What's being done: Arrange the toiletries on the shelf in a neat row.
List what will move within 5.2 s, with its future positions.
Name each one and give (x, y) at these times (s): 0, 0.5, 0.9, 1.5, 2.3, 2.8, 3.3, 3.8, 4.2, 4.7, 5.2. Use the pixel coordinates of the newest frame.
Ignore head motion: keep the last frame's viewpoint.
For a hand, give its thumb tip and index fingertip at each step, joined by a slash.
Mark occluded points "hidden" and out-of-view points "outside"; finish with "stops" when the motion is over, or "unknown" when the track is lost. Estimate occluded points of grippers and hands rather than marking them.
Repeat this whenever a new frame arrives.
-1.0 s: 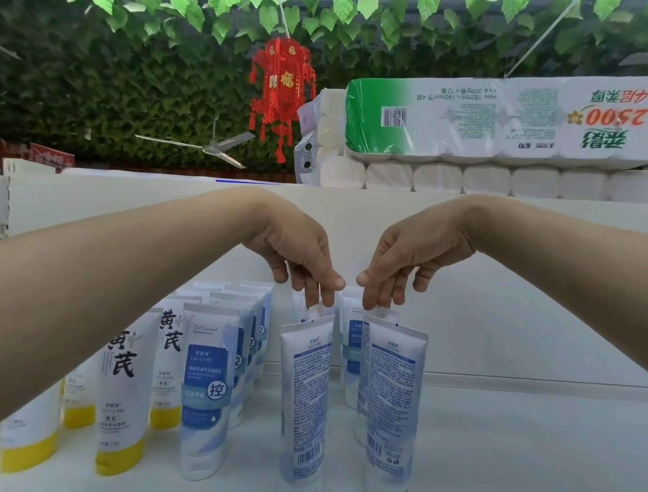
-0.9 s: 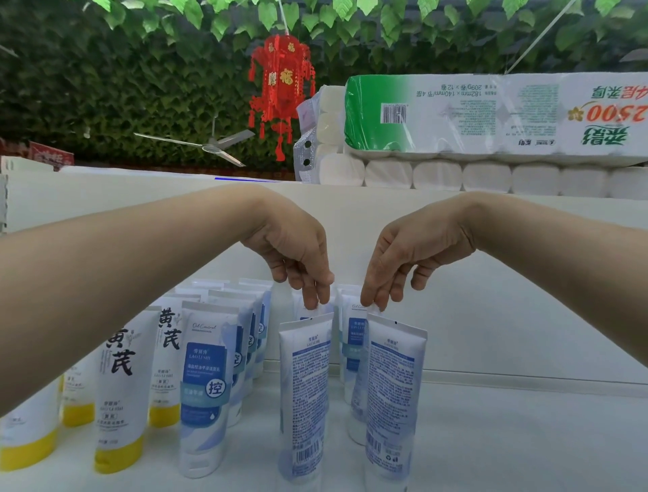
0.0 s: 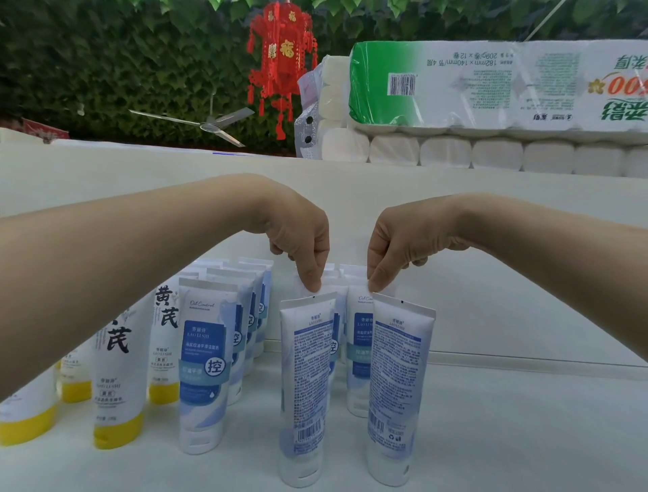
white and blue facial cleanser tube: (308, 387) (308, 387) (308, 387) (308, 387) (308, 387) (303, 387) (312, 377) (304, 372) (297, 367) (300, 365) (303, 364)
white and blue facial cleanser tube: (398, 389) (398, 389) (398, 389) (398, 389) (398, 389) (397, 388) (386, 381) (390, 376) (386, 370) stops
white and blue facial cleanser tube: (333, 345) (334, 344) (336, 343) (336, 345) (331, 352) (327, 358) stops
left hand: (318, 286)/(311, 281) (310, 288)/(305, 283) (311, 288)/(307, 282) (314, 287)/(309, 281) (334, 276)/(339, 284) (341, 283)/(324, 302) (322, 307)/(323, 296) (309, 298)/(298, 292) (301, 298)/(294, 293) (304, 297)/(296, 290) (321, 289)/(306, 286)
right hand: (370, 290)/(374, 285) (371, 289)/(375, 283) (372, 289)/(376, 284) (373, 288)/(379, 283) (386, 273)/(378, 291) (386, 290)/(393, 309) (402, 312)/(383, 309) (382, 310)/(386, 303) (379, 306)/(383, 298) (379, 307)/(382, 300) (373, 292)/(384, 284)

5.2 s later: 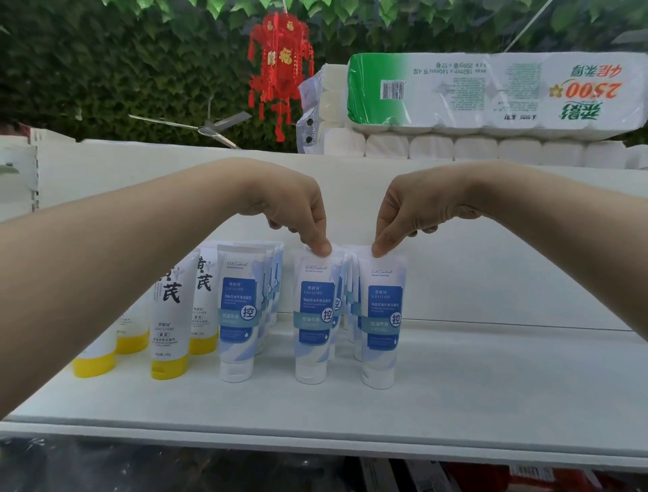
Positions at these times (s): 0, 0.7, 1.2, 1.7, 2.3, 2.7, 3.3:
right hand: (372, 252)/(380, 248) (368, 250)/(369, 245) (368, 258)/(370, 254) stops

